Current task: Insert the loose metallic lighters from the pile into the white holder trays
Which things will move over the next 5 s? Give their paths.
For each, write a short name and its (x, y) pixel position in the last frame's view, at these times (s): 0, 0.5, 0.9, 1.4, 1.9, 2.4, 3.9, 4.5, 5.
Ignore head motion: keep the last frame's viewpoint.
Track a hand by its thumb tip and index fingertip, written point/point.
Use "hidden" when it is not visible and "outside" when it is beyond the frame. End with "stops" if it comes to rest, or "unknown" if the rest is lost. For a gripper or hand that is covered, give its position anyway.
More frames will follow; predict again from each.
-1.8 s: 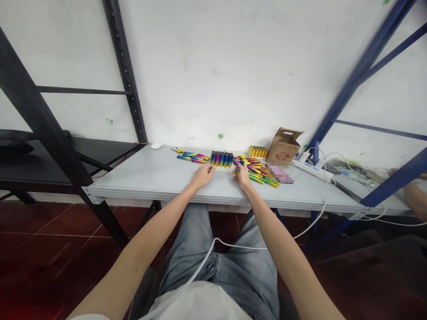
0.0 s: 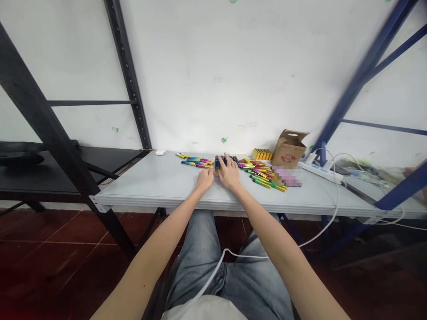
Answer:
blue-gold metallic lighter: hidden (189, 164) (188, 164) (199, 171) (223, 173) (224, 172) (236, 171) stops
left hand: (212, 166)/(216, 175) (211, 170)/(212, 171) (202, 170)/(196, 163) (201, 173)/(203, 167) (226, 176)/(223, 160) (210, 166)/(208, 159) (213, 167)/(215, 177) stops
right hand: (221, 170)/(219, 157) (236, 176)/(235, 170) (235, 176)/(233, 173) (235, 175)/(233, 172) (227, 178)/(225, 174) (223, 163)/(220, 169) (241, 163)/(236, 168) stops

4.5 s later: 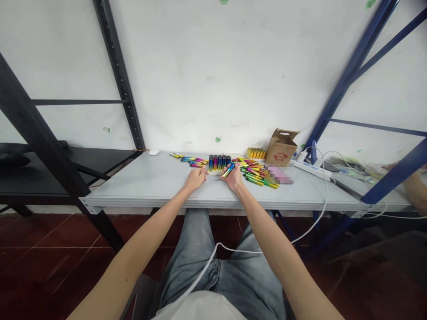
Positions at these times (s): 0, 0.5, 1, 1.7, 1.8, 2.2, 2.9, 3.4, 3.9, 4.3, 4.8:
blue-gold metallic lighter: (229, 170) (229, 170) (228, 171) (227, 171) (226, 170) (226, 172) (228, 167) (217, 165) stops
pink-gold metallic lighter: (196, 165) (196, 165) (196, 165) (196, 165) (196, 165) (196, 165) (197, 167) (202, 170) (195, 167) (197, 167) (212, 172)
left hand: (206, 166)/(208, 176) (206, 167)/(208, 177) (206, 167)/(208, 176) (206, 166)/(208, 177) (205, 166)/(208, 177) (204, 168)/(206, 172) (203, 173)/(202, 172) (201, 173)/(202, 175) (199, 166)/(200, 166) (202, 166)/(202, 166) (209, 168)/(206, 163)
right hand: (234, 163)/(229, 166) (232, 165)/(229, 167) (231, 165)/(228, 168) (232, 163)/(226, 168) (231, 162)/(225, 168) (228, 162)/(228, 167) (224, 166)/(225, 164) (217, 165)/(217, 162) (218, 168)/(215, 159) (216, 171)/(217, 160) (213, 175)/(212, 172)

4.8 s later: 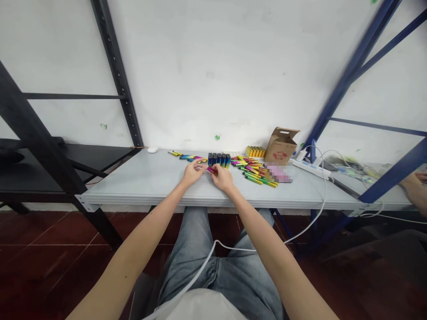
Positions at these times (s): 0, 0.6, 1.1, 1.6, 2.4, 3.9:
pink-gold metallic lighter: (211, 170) (228, 167) stops
left hand: (208, 166)/(205, 161) (202, 160)/(205, 172) stops
right hand: (212, 173)/(211, 170) (225, 167)/(226, 165) (233, 159)/(227, 167) (233, 159)/(227, 167) (234, 162)/(229, 167) (231, 161)/(226, 167)

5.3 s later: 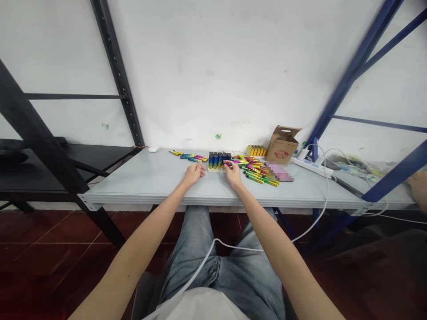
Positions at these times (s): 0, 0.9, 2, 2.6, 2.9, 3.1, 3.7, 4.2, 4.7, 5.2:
pink-gold metallic lighter: (229, 165) (222, 161) stops
blue-gold metallic lighter: (193, 160) (193, 160) (193, 160) (196, 161) (199, 164) (202, 169) (200, 168) (218, 167) (226, 167) (239, 165)
left hand: (202, 160)/(205, 171) (204, 163)/(206, 173) (204, 165)/(206, 173) (206, 169)/(203, 160) (205, 169)/(205, 165) (202, 171)/(206, 161) (198, 167)/(195, 167) (218, 165)/(216, 165) (210, 160)/(212, 163) (205, 165)/(206, 172)
right hand: (225, 164)/(223, 162) (223, 162)/(221, 157) (223, 167)/(225, 153) (225, 168)/(225, 157) (226, 167)/(227, 157) (227, 167)/(228, 157) (227, 165)/(227, 158) (217, 171)/(219, 165) (223, 168)/(224, 169) (234, 163)/(235, 164)

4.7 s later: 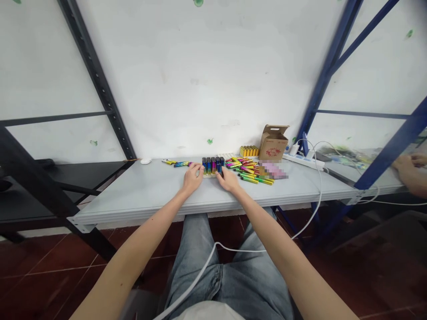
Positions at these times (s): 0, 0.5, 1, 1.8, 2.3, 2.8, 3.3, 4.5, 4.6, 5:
blue-gold metallic lighter: (220, 172) (233, 168) (232, 171) (233, 171) (233, 172) (231, 172) (229, 169) (225, 169) (225, 169) (221, 166)
left hand: (203, 167)/(206, 169) (198, 172)/(201, 178) stops
right hand: (216, 173)/(218, 173) (227, 167)/(228, 167) (234, 160)/(229, 169) (235, 163)/(232, 169) (233, 164)/(231, 170) (232, 162)/(228, 171) (227, 166)/(227, 170) (222, 171)/(220, 169) (222, 171)/(219, 169) (219, 168)/(217, 166)

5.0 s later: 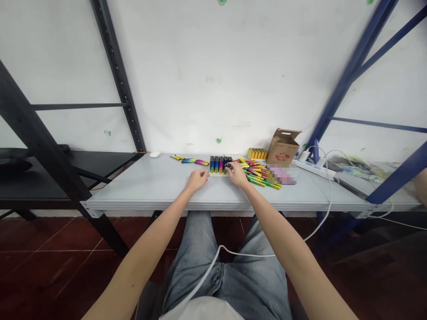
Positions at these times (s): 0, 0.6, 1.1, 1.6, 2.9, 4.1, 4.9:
blue-gold metallic lighter: (189, 160) (189, 160) (189, 160) (189, 160) (191, 161) (201, 168) (225, 169)
blue-purple metallic lighter: (186, 162) (186, 162) (186, 162) (186, 162) (187, 162) hidden (195, 165)
left hand: (207, 173)/(208, 178) (207, 173)/(209, 179) (208, 173)/(209, 179) (209, 174)/(210, 179) (198, 160)/(192, 160) (198, 171)/(199, 165) (225, 170)/(223, 158)
right hand: (227, 168)/(225, 165) (228, 166)/(223, 160) (226, 171)/(226, 157) (230, 175)/(233, 165) (229, 177)/(229, 173) (231, 177)/(229, 172) (221, 174)/(220, 169)

